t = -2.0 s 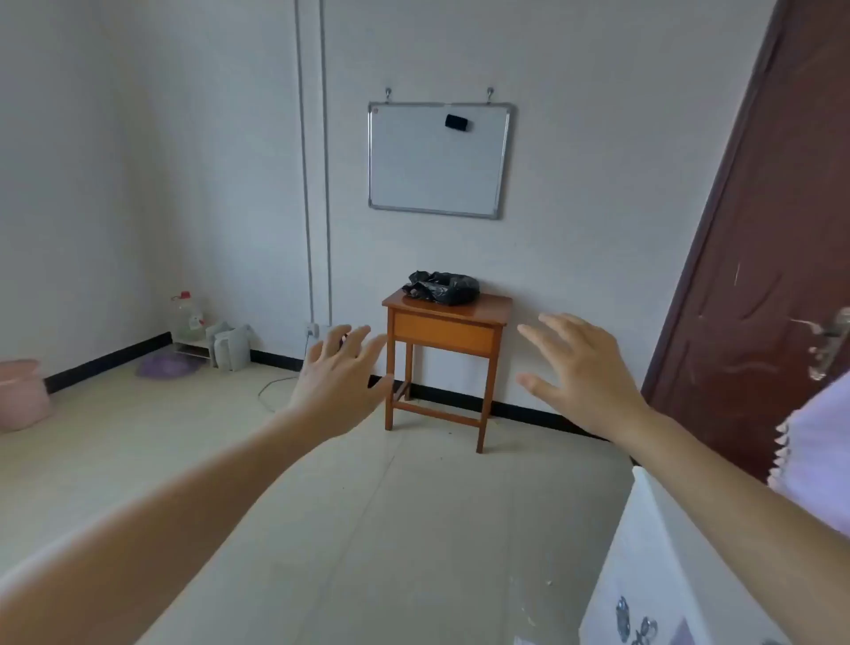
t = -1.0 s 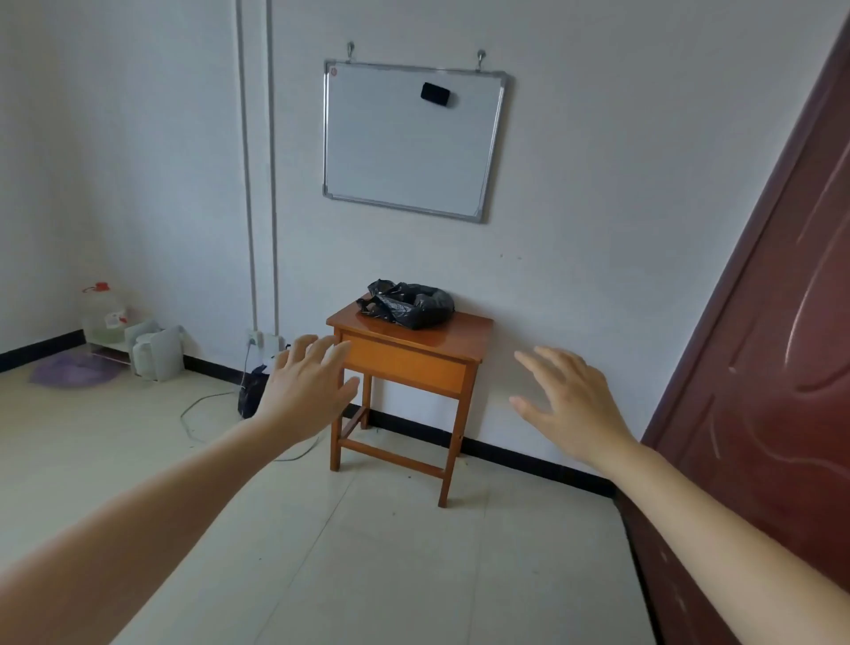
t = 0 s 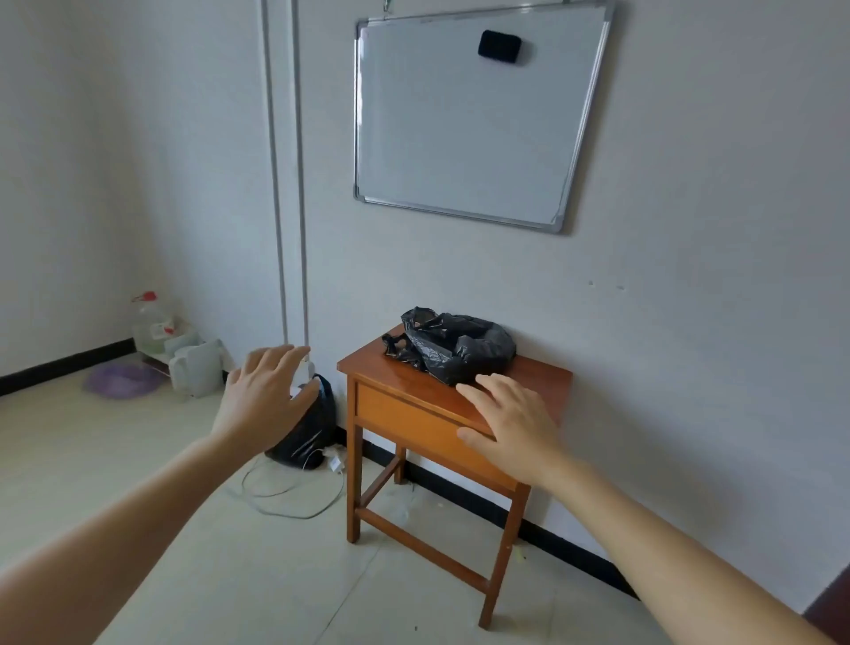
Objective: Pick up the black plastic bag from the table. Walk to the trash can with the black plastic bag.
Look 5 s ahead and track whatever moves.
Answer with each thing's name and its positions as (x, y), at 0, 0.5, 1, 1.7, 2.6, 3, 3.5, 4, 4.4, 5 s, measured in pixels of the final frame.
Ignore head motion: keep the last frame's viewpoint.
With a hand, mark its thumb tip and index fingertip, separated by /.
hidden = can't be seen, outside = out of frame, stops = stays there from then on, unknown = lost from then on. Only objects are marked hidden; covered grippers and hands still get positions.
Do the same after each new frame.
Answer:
black plastic bag: (454, 346) (454, 346) (454, 346) (454, 346) (455, 348) (372, 377) (298, 472) (207, 499) (79, 463) outside
left hand: (315, 377)/(305, 341) (350, 337)/(345, 319) (403, 322)/(395, 311) (415, 347)/(403, 338) (424, 359)/(428, 345) (357, 409)/(356, 401) (212, 499)/(212, 499) (38, 545)/(51, 544) outside outside
right hand: (457, 424)/(457, 378) (449, 365)/(450, 341) (475, 342)/(473, 326) (440, 360)/(436, 337) (495, 342)/(493, 337) (422, 363)/(419, 360) (303, 392)/(301, 396) (185, 406)/(185, 410) (76, 380)/(78, 382) outside

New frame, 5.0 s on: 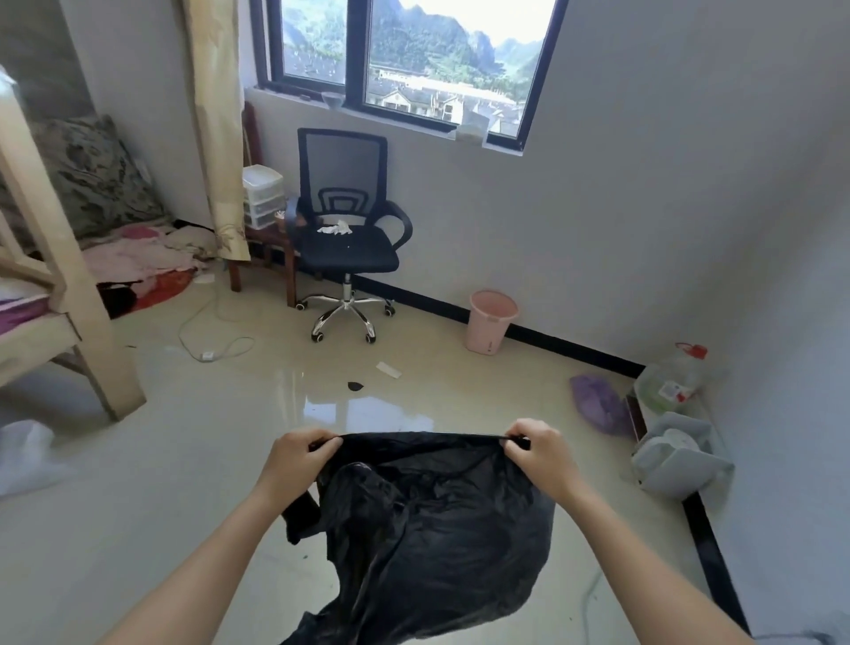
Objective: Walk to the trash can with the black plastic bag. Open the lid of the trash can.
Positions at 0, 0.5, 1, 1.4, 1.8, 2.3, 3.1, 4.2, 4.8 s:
black plastic bag: (428, 529) (491, 406) (510, 344) (496, 295) (502, 276) (513, 269) (489, 328) (490, 336) (490, 336)
left hand: (336, 444)/(343, 451) (436, 342)/(441, 346) (465, 299)/(468, 301) (460, 254)/(464, 257) (475, 245)/(479, 246) (487, 250)/(494, 249) (468, 307)/(468, 309) (478, 322)/(474, 308) (476, 323)/(475, 309)
right hand: (505, 441)/(505, 445) (553, 359)/(552, 362) (556, 310)/(556, 314) (536, 264)/(535, 267) (539, 262)/(538, 264) (542, 268)/(543, 262) (515, 322)/(514, 320) (492, 320)/(489, 313) (500, 290)/(498, 287)

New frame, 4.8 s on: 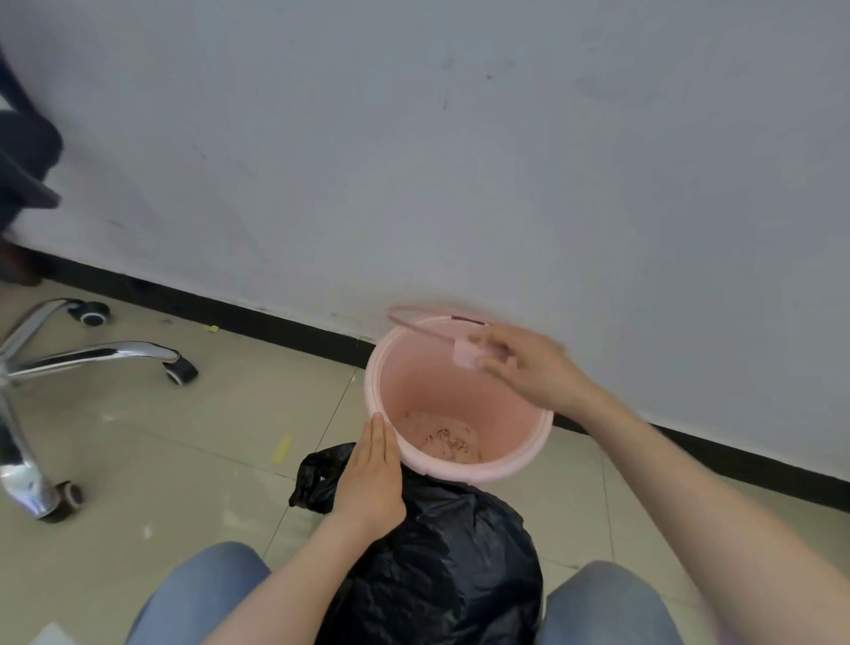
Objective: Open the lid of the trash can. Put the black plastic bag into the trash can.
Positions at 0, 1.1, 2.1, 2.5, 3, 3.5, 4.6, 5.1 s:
black plastic bag: (438, 561) (436, 581) (583, 529) (529, 431) (498, 446) (494, 487) (470, 459) (470, 449)
pink ring-shaped trash can lid: (467, 332) (493, 241) stops
left hand: (387, 479)/(382, 414) (414, 566)/(426, 528) (531, 443)/(543, 405) (418, 358)/(420, 333) (453, 379)/(429, 343) (439, 435)/(423, 456) (418, 470)/(407, 394) (438, 402)/(427, 355)
right hand: (476, 360)/(464, 338) (502, 489)/(509, 494) (590, 403)/(565, 392) (602, 354)/(621, 316) (524, 387)/(545, 353) (499, 413)/(501, 402) (473, 434)/(472, 395) (538, 443)/(525, 418)

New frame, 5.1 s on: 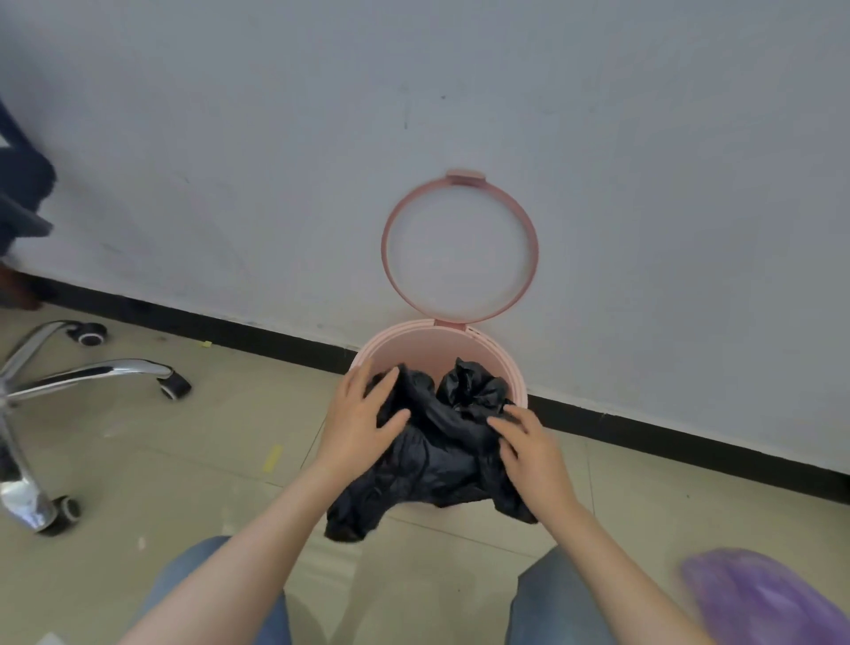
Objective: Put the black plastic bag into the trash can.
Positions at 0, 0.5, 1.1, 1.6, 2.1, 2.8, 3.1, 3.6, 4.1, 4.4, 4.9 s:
black plastic bag: (433, 447) (421, 441) (426, 423) (419, 421) (434, 390) (424, 398) (423, 398) (420, 398) (432, 411) stops
left hand: (405, 404)/(394, 360) (382, 476)/(329, 408) (399, 415)/(342, 369) (351, 455)/(308, 388) (379, 378)/(369, 324) (370, 454)/(376, 453) (357, 496)/(374, 473) (356, 480)/(345, 474) (440, 472)/(442, 428) (434, 481)/(441, 430) (434, 488)/(438, 431)
right hand: (505, 439)/(492, 417) (451, 449)/(457, 397) (442, 430)/(454, 418) (487, 518)/(459, 483) (442, 447)/(436, 442) (473, 438)/(447, 402) (466, 432)/(464, 433) (523, 496)/(502, 478) (508, 500)/(505, 477) (520, 448)/(520, 413) (499, 413)/(518, 394)

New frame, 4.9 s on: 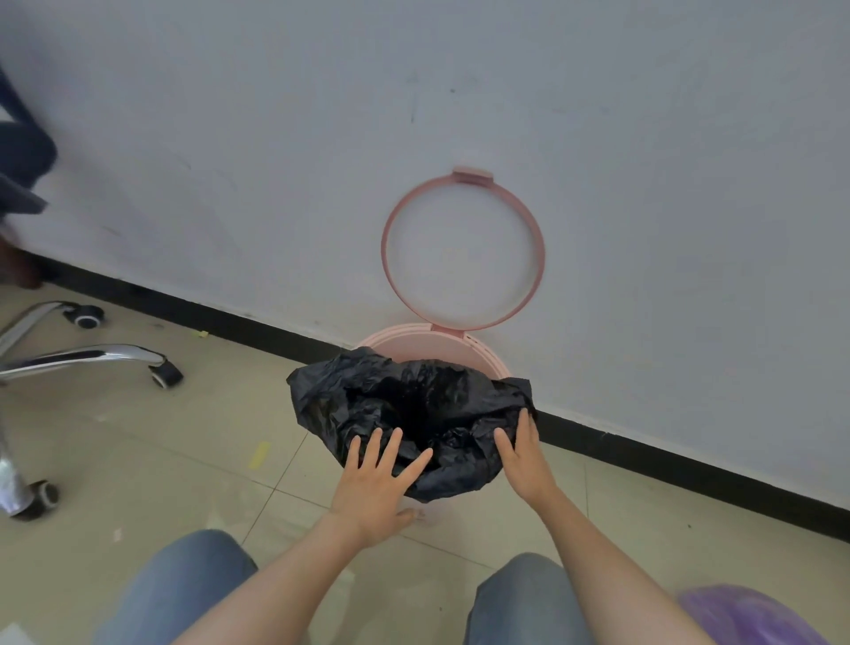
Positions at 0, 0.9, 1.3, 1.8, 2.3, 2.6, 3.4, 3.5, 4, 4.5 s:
black plastic bag: (417, 419) (417, 427) (414, 448) (409, 452) (403, 455) (407, 472) (387, 523) (387, 530) (382, 530) (379, 524)
left hand: (419, 502)/(427, 441) (405, 452)/(389, 406) (357, 439)/(318, 401) (325, 444)/(302, 442) (344, 425)/(312, 398) (338, 442)/(318, 422) (298, 480)/(314, 458) (277, 522)/(300, 490) (274, 445)/(291, 434) (285, 438)/(288, 443)
right hand: (493, 427)/(515, 407) (468, 452)/(502, 418) (468, 471)/(497, 428) (471, 462)/(503, 427) (476, 435)/(497, 392) (484, 481)/(496, 422) (474, 445)/(464, 426) (477, 456)/(469, 441) (521, 445)/(514, 436) (491, 434)/(486, 433)

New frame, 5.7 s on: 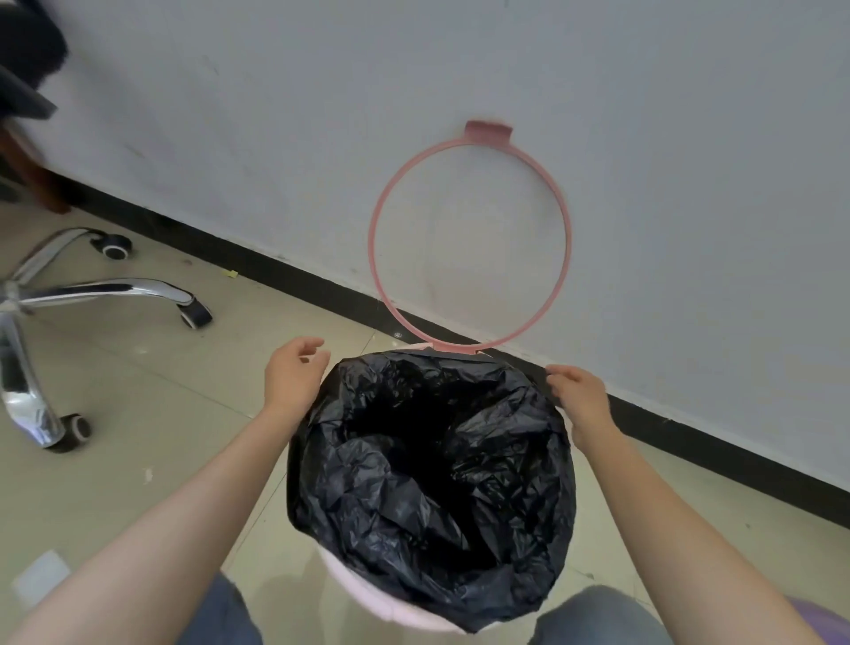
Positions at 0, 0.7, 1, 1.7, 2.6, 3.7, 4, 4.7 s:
black plastic bag: (433, 481) (438, 475) (434, 480) (439, 427) (429, 447) (441, 438) stops
left hand: (322, 351)/(322, 343) (392, 350)/(373, 382) (339, 423)/(304, 390) (361, 470)/(330, 406) (314, 542)/(330, 525) (360, 435)/(324, 370) (358, 437)/(332, 372) (356, 437)/(333, 372)
right hand: (547, 379)/(540, 371) (488, 383)/(507, 362) (534, 454)/(549, 414) (478, 503)/(499, 462) (445, 566)/(464, 581) (452, 428)/(465, 416) (421, 359)/(416, 324) (401, 296)/(397, 301)

